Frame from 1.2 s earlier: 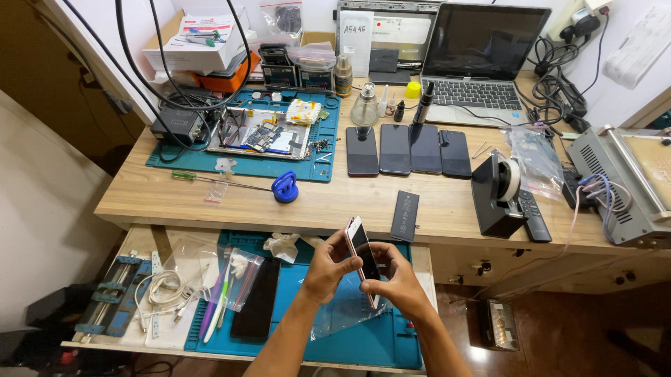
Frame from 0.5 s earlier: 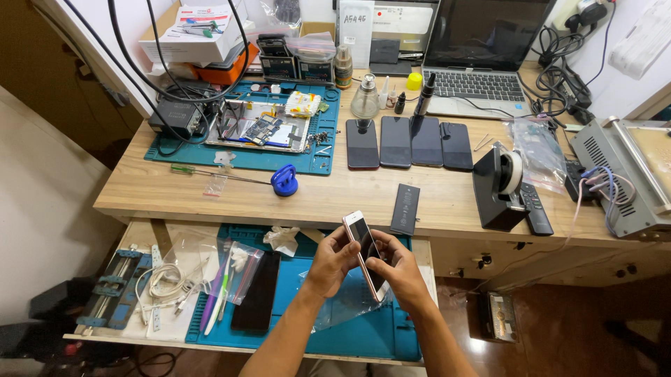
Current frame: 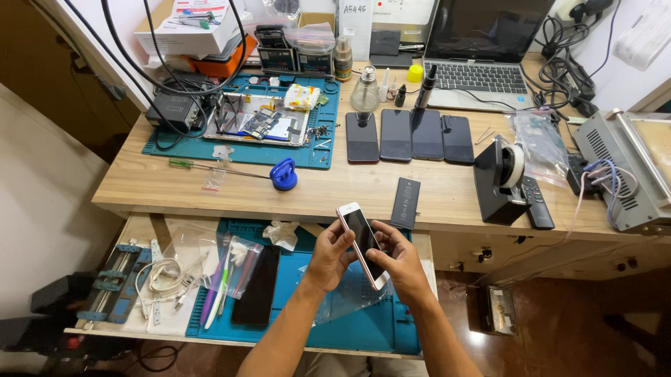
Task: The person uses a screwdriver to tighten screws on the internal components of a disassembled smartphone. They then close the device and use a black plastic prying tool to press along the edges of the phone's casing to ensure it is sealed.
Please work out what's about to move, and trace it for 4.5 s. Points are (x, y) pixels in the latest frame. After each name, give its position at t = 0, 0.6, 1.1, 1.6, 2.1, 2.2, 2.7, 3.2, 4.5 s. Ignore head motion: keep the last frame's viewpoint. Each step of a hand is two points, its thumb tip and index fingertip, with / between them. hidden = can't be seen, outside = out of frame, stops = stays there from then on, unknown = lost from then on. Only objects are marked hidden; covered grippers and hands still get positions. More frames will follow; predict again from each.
white and rose-gold smartphone: (363, 245) (359, 245) (360, 246) (359, 248) (360, 248) (360, 249) (360, 247) (340, 232) (353, 234)
left hand: (355, 231)/(360, 217) (356, 231)/(356, 214) (366, 257)/(341, 199) (362, 259)/(349, 204) (365, 260)/(353, 206) (364, 259)/(352, 206) (361, 251)/(349, 203) (320, 219)/(321, 199) (335, 225)/(334, 206)
right hand: (366, 252)/(375, 221) (362, 264)/(365, 228) (368, 271)/(363, 231) (372, 271)/(360, 236) (370, 273)/(360, 235) (369, 273)/(358, 236) (367, 269)/(358, 231) (366, 260)/(364, 241) (365, 248)/(366, 239)

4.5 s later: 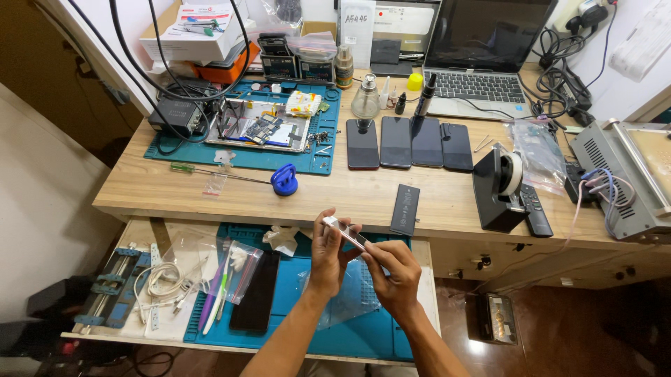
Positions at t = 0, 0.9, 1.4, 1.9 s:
left hand: (335, 230)/(334, 212) (345, 231)/(348, 230) (354, 239)/(365, 229) (349, 234)/(352, 229)
right hand: (365, 253)/(366, 244) (359, 258)/(371, 237) (379, 244)/(380, 238) (368, 252)/(366, 250)

